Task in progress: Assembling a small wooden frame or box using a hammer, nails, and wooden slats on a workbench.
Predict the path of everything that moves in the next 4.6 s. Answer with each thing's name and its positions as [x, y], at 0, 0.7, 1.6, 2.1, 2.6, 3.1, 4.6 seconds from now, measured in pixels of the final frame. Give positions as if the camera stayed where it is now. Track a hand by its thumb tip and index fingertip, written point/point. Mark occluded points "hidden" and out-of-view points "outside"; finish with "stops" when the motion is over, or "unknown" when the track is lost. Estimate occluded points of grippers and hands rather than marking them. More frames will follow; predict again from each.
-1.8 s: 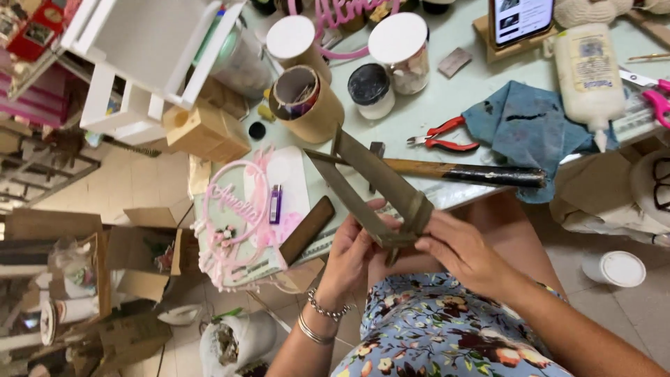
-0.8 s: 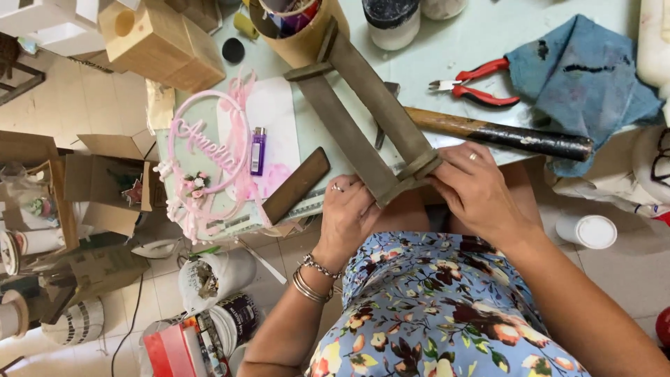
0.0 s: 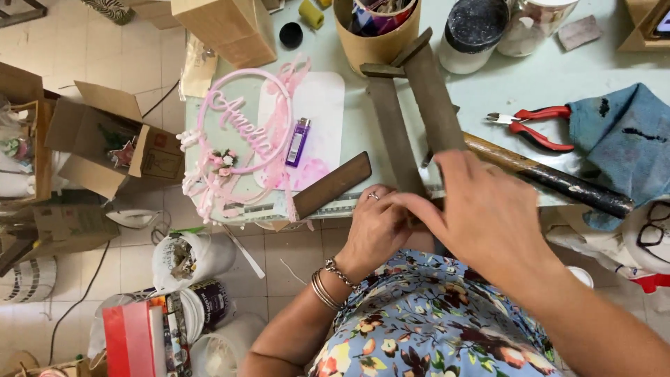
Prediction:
dark wooden frame with crossed legs: [417, 124] [461, 152] [450, 223] [450, 227] [452, 236] [458, 247] [483, 250]
left hand: [400, 215]/[403, 214] [437, 286]/[436, 233] [422, 216]/[436, 197] [429, 215]/[436, 187] [426, 220]/[423, 212] [428, 197]/[446, 173] [441, 163]/[445, 132]
right hand: [399, 200]/[448, 170] [486, 190]/[498, 202] [464, 253]/[471, 264] [455, 254]/[456, 260] [459, 261]/[449, 260] [468, 266]/[451, 265] [503, 252]/[487, 259]

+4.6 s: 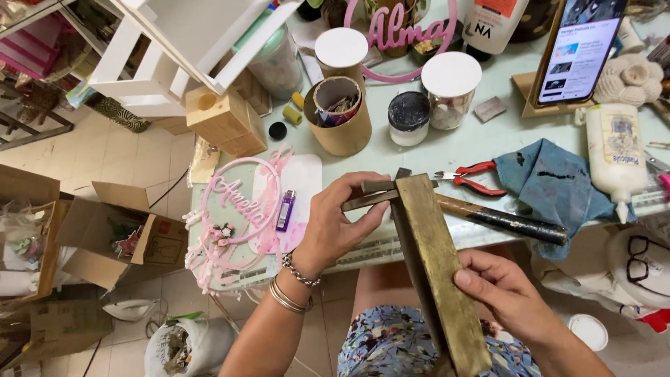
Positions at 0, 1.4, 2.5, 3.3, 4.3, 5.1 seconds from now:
dark wooden frame with crossed legs: [434, 270] [424, 230] [319, 209] [355, 212] [347, 221] [334, 229]
left hand: [385, 203]/[382, 180] [374, 233]/[383, 222] [353, 254]/[349, 259] [348, 223]/[344, 233] [344, 242]/[351, 234] [394, 297]/[367, 275]
right hand: [457, 273]/[448, 284] [407, 255]/[429, 260] [404, 265]/[402, 241] [419, 274]/[414, 224] [410, 288]/[405, 255] [433, 295]/[419, 284]

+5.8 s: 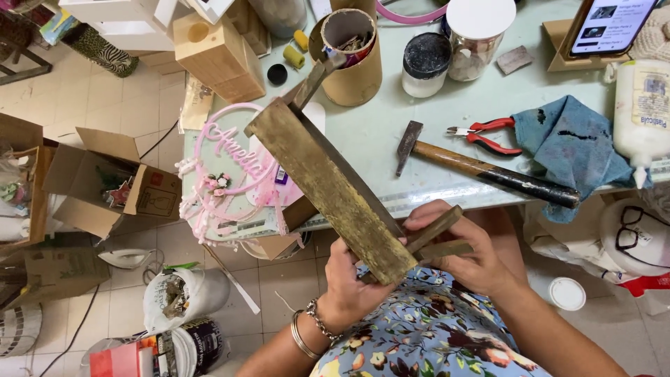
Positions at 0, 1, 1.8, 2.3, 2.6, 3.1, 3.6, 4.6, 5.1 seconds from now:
dark wooden frame with crossed legs: [333, 191] [380, 321] [399, 218] [409, 208] [408, 207] [409, 208] [403, 211] [396, 209] [401, 208]
hammer with wooden and black handle: [485, 171] [485, 171] [485, 171] [485, 171] [485, 171] [485, 171] [490, 180] [503, 251] [508, 252]
left hand: [409, 267]/[386, 233] outside/[333, 318] [400, 258]/[387, 234] [405, 239]/[414, 223] [409, 242]/[415, 220] [396, 226]/[414, 213] [375, 234]/[410, 218] [391, 230]/[408, 218] [386, 234]/[414, 222]
right hand: [432, 253]/[411, 225] [393, 289]/[371, 274] [391, 204]/[389, 176] [400, 193]/[384, 179] [420, 217]/[425, 204] [443, 205]/[447, 191] [493, 197]/[486, 168] [511, 277]/[488, 234] [514, 281]/[496, 238]

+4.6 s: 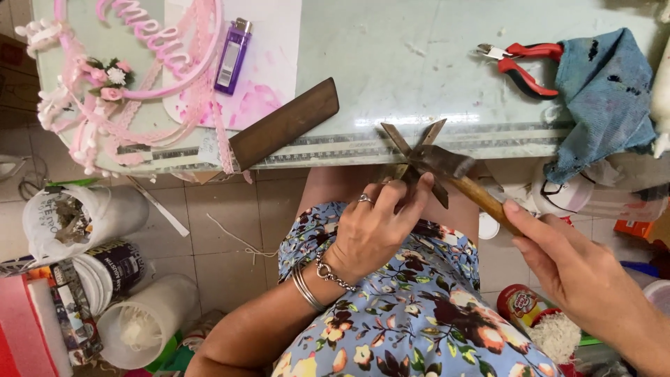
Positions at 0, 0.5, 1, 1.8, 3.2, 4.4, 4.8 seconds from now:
dark wooden frame with crossed legs: [408, 159] [415, 159] [415, 162] [414, 166] [416, 164] [446, 216] [464, 133]
hammer with wooden and black handle: [500, 214] [503, 214] [502, 219] [549, 216] [511, 220] [533, 115] [553, 132]
left hand: [396, 188]/[426, 175] [388, 192]/[430, 180] [409, 192]/[429, 183] [392, 196]/[426, 184] [391, 196]/[425, 186] [415, 160]/[426, 129] outside
right hand: [522, 252]/[511, 202] [522, 255]/[513, 205] [536, 267]/[518, 213] [543, 247]/[564, 223] [520, 254]/[531, 218] [539, 157]/[542, 121] [491, 148]/[470, 157]

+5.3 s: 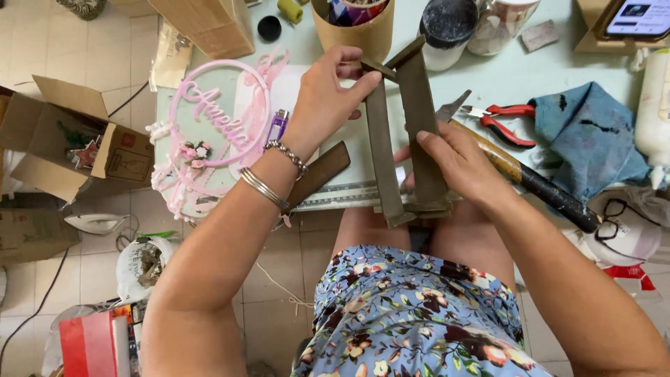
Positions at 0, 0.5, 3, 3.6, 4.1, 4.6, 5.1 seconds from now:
dark wooden frame with crossed legs: [408, 136] [413, 122] [406, 128] [409, 118] [434, 112] [448, 109] [443, 122]
left hand: [377, 75]/[361, 54] [384, 90]/[376, 84] [362, 182]/[388, 165] [384, 206]/[379, 193] [399, 183]/[402, 160] [411, 176]/[409, 151] [433, 178]/[413, 161]
right hand: [420, 132]/[409, 144] [434, 110]/[417, 116] [524, 266]/[515, 262] [432, 207]/[455, 172] [455, 181]/[496, 103] [472, 177]/[526, 102] [464, 192]/[527, 120]

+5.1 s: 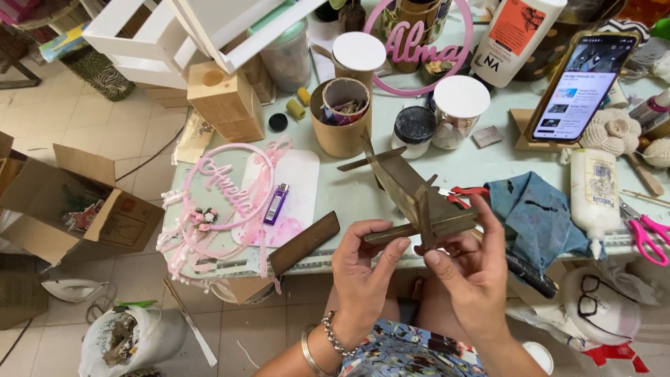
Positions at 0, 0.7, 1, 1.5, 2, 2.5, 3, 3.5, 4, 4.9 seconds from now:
dark wooden frame with crossed legs: [410, 199] [465, 260] [421, 307] [384, 273] [386, 265] [389, 269] [388, 270] [387, 273] [390, 298] [398, 295]
left hand: [404, 241]/[389, 228] [432, 330]/[426, 317] outside/[421, 365] [396, 303]/[415, 293] [389, 290]/[411, 281] [326, 311]/[342, 326] [335, 305]/[342, 335] [331, 308]/[348, 332] [332, 327]/[345, 345] [333, 323]/[349, 352]
right hand: [431, 254]/[473, 200] [546, 350]/[533, 313] [518, 362]/[505, 342] [460, 304]/[450, 290] [449, 303]/[455, 284] [444, 292]/[456, 289] [449, 290]/[457, 290] [456, 298]/[458, 288] [453, 321]/[456, 308] [444, 304]/[460, 275]

